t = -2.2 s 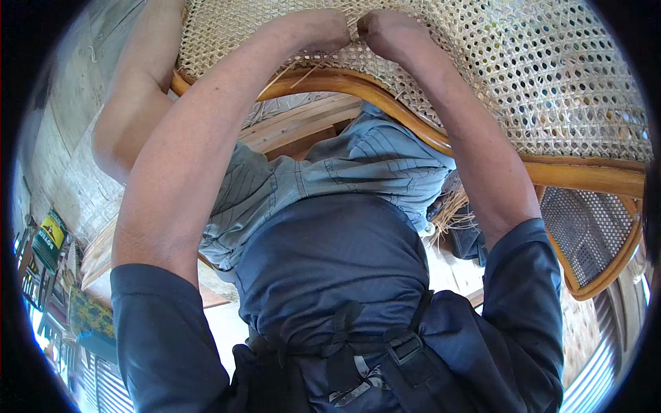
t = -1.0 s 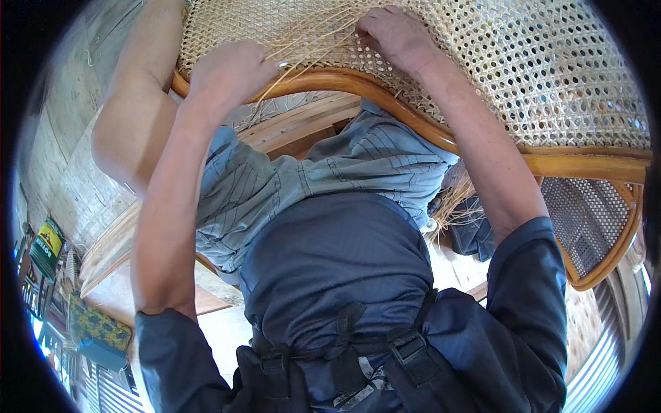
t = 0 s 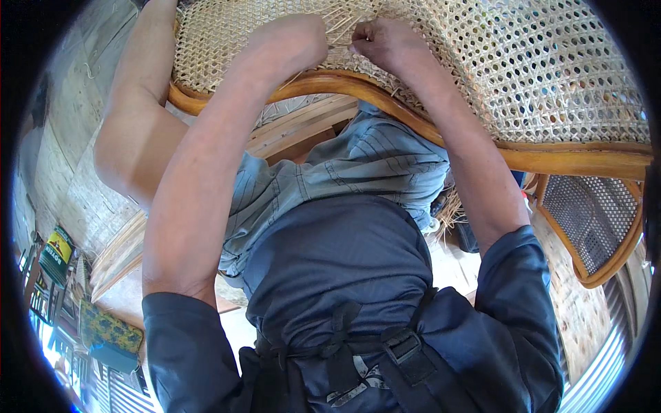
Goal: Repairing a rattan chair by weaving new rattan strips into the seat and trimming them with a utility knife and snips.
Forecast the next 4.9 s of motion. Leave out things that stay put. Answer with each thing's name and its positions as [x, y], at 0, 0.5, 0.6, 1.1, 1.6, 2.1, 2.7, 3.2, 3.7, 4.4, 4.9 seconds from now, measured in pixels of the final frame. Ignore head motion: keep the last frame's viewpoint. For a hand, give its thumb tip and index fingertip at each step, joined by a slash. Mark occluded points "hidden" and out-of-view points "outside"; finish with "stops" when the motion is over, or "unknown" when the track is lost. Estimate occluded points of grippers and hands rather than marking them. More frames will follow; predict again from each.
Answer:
small flat metal weaving tool: hidden hidden hidden hidden hidden hidden hidden [331, 34] [308, 43] [276, 103] [333, 72]
thin rattan strip: [297, 76] [295, 81] [291, 81] [305, 74] [299, 79] [293, 83] [328, 46] [332, 40] [337, 33] [314, 73] [314, 73]
left hand: [309, 42]/[308, 42] [328, 43]/[316, 41] [319, 53]/[308, 52] [329, 50]/[327, 54] [326, 52]/[313, 49] [330, 51]/[310, 46] [306, 46]/[281, 44] [329, 48]/[315, 44] [302, 51]/[293, 49] [275, 109]/[266, 116] [356, 70]/[343, 78]
right hand: [351, 48]/[359, 40] [359, 48]/[360, 43] [360, 48]/[360, 44] [365, 43]/[363, 43] [357, 41]/[354, 40] [357, 40]/[355, 36] [353, 45]/[352, 35] [358, 42]/[352, 38] [369, 50]/[360, 40] [348, 43]/[345, 37] [370, 92]/[348, 116]

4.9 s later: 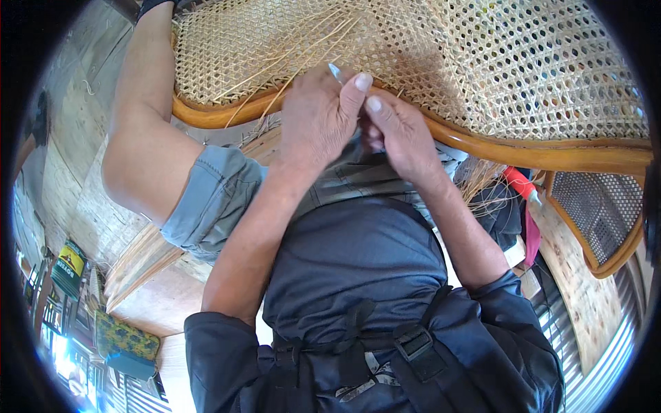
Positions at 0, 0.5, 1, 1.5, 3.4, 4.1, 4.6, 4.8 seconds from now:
small flat metal weaving tool: [339, 77] [380, 36] [369, 47] [363, 51] [402, 180] [284, 131] [285, 116] [274, 101]
thin rattan strip: [333, 56] [333, 56] [333, 56] [333, 56] [333, 56] [333, 56] [333, 56] [297, 88]
left hand: [362, 75]/[349, 82] [333, 63]/[328, 61] [345, 70]/[334, 75] [348, 74]/[338, 77] [405, 179]/[397, 205] [281, 139]/[288, 122] [282, 118]/[274, 117] [282, 109]/[269, 110]
right hand: [377, 96]/[357, 121] [395, 42]/[396, 44] [381, 49]/[386, 51] [378, 55]/[376, 54] [419, 177]/[414, 167] [347, 67]/[338, 63] [327, 77]/[318, 70] [327, 76]/[317, 69]

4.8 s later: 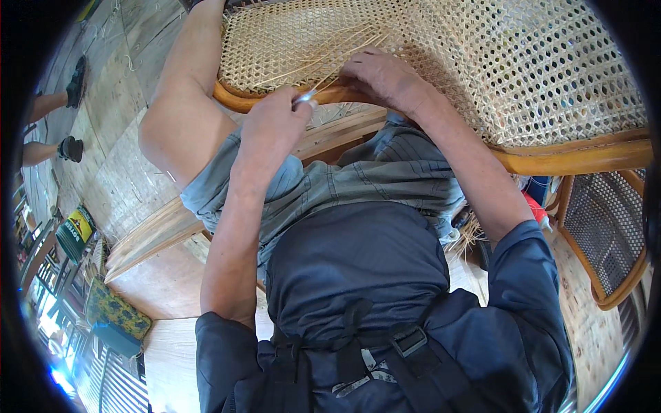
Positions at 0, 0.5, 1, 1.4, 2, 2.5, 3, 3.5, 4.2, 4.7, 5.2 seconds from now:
small flat metal weaving tool: [304, 98] [323, 109] [339, 67] hidden hidden hidden hidden hidden hidden hidden hidden
thin rattan strip: [325, 87] [334, 97] [352, 61] [359, 67] [366, 67] [323, 86] hidden hidden hidden [325, 87] [324, 84]
left hand: [310, 106]/[298, 106] [330, 113]/[319, 116] [325, 70]/[320, 71] [338, 69]/[336, 67] [345, 64]/[341, 71] [344, 65]/[339, 72] [346, 68]/[344, 67] [345, 69]/[345, 68] [342, 70]/[342, 79] [343, 71]/[344, 79] [335, 68]/[331, 64]
right hand: [354, 83]/[346, 76] [343, 91]/[339, 83] [362, 58]/[364, 54] [371, 66]/[372, 61] [375, 65]/[376, 59] [381, 68]/[376, 65] [379, 64]/[378, 64] [378, 71]/[370, 69] [380, 69]/[382, 63] [379, 69]/[373, 65] [386, 63]/[371, 53]

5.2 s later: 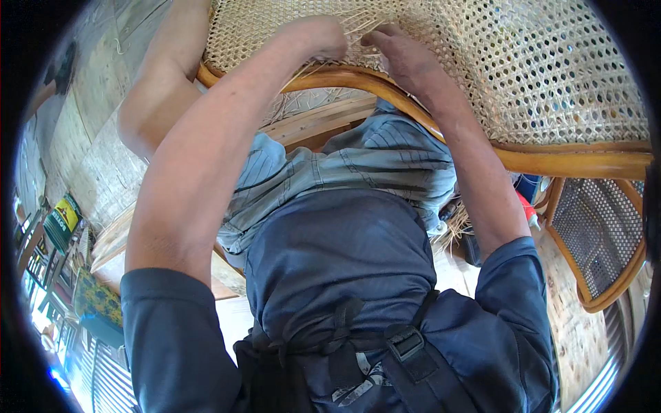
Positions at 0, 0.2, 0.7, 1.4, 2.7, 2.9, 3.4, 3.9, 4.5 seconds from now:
small flat metal weaving tool: hidden hidden hidden [297, 100] [318, 68] [318, 69] [339, 91] [353, 86] hidden
black-handled snips: hidden hidden hidden hidden [447, 218] [446, 221] [445, 225] [443, 229] [462, 234]
thin rattan strip: [315, 68] [338, 55] [321, 66] [329, 76] [340, 68] [340, 68] [340, 68] hidden hidden
left hand: [327, 52]/[324, 48] [308, 53]/[302, 49] [291, 75]/[277, 79] [300, 101]/[289, 105] [322, 71]/[321, 86] [322, 71]/[323, 84] [340, 102]/[334, 100] [352, 93]/[341, 67] [341, 104]/[340, 77]
right hand: [381, 49]/[366, 39] [378, 54]/[361, 45] [369, 46]/[360, 41] [379, 48]/[380, 45] [474, 197]/[469, 196] [437, 206]/[435, 206] [420, 217]/[422, 212] [444, 226]/[444, 222] [460, 237]/[447, 224]

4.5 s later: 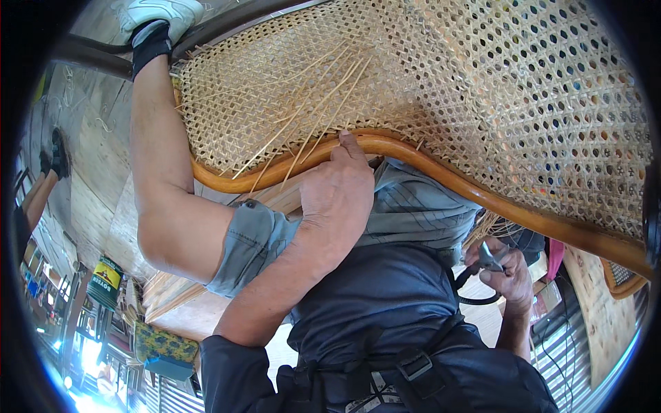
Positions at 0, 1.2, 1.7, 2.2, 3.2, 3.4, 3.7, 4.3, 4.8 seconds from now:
small flat metal weaving tool: hidden hidden hidden [343, 164] [336, 191] [335, 186] [360, 218] [370, 135] [363, 127]
black-handled snips: [481, 271] [450, 219] [449, 218] [411, 206] [445, 222] [486, 249] hidden hidden hidden
thin rattan strip: hidden [336, 146] [337, 141] [338, 137] [344, 126] [344, 126] [344, 126] [344, 126] [345, 120]
left hand: [347, 169]/[339, 135] [357, 174]/[341, 135] [352, 170]/[331, 134] [347, 173]/[328, 146] [342, 195]/[339, 186] [341, 190]/[338, 184] [371, 224]/[381, 218] [323, 124]/[320, 111] [333, 117]/[333, 105]
right hand: [478, 278]/[467, 265] [433, 214]/[426, 218] [434, 216]/[425, 221] [376, 185]/[390, 208] [427, 239]/[435, 224] [474, 238]/[478, 227] [468, 227]/[471, 214] [381, 148]/[386, 145] [374, 137]/[384, 137]

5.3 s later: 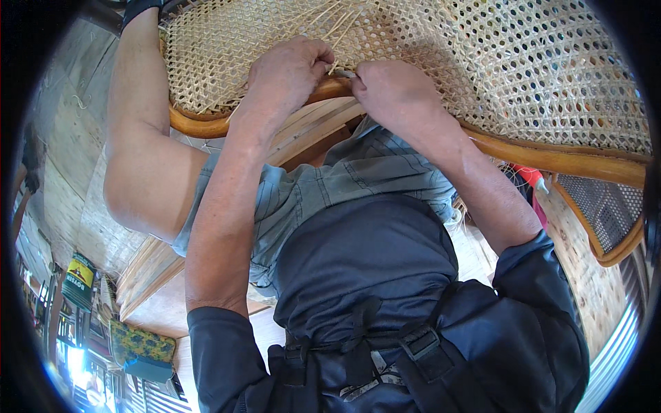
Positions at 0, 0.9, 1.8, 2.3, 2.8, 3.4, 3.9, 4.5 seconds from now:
small flat metal weaving tool: [347, 74] [346, 74] [343, 66] [346, 74] [338, 73] [426, 74] [348, 45] [340, 43]
left hand: [321, 65]/[321, 57] [321, 64]/[324, 59] [326, 65]/[324, 56] [330, 65]/[328, 58] [329, 71]/[329, 64] [312, 59]/[307, 35] [258, 50]/[236, 34] [259, 58]/[246, 46]
right hand: [361, 85]/[369, 87] [358, 81]/[366, 86] [355, 74]/[362, 77] [360, 82]/[365, 84] [356, 87]/[358, 88] [416, 67]/[410, 74] [344, 36]/[348, 28] [334, 44]/[343, 41]

